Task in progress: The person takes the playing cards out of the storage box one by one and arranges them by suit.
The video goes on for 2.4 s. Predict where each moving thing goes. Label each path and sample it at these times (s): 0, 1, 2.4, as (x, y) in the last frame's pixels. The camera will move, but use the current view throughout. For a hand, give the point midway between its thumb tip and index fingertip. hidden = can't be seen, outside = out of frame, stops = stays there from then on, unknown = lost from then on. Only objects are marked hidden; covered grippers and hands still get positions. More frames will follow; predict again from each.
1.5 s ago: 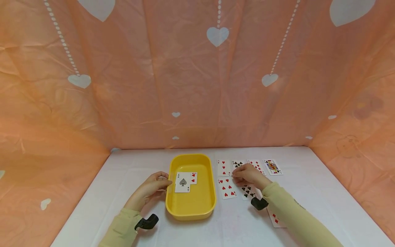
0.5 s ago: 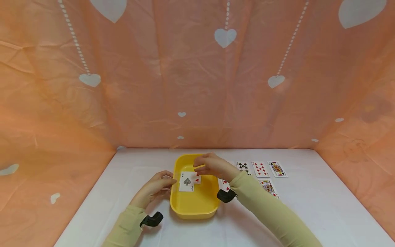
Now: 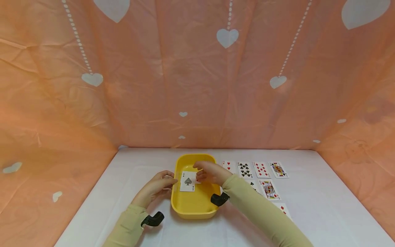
ace of spades card: (188, 182) (186, 181) (193, 166)

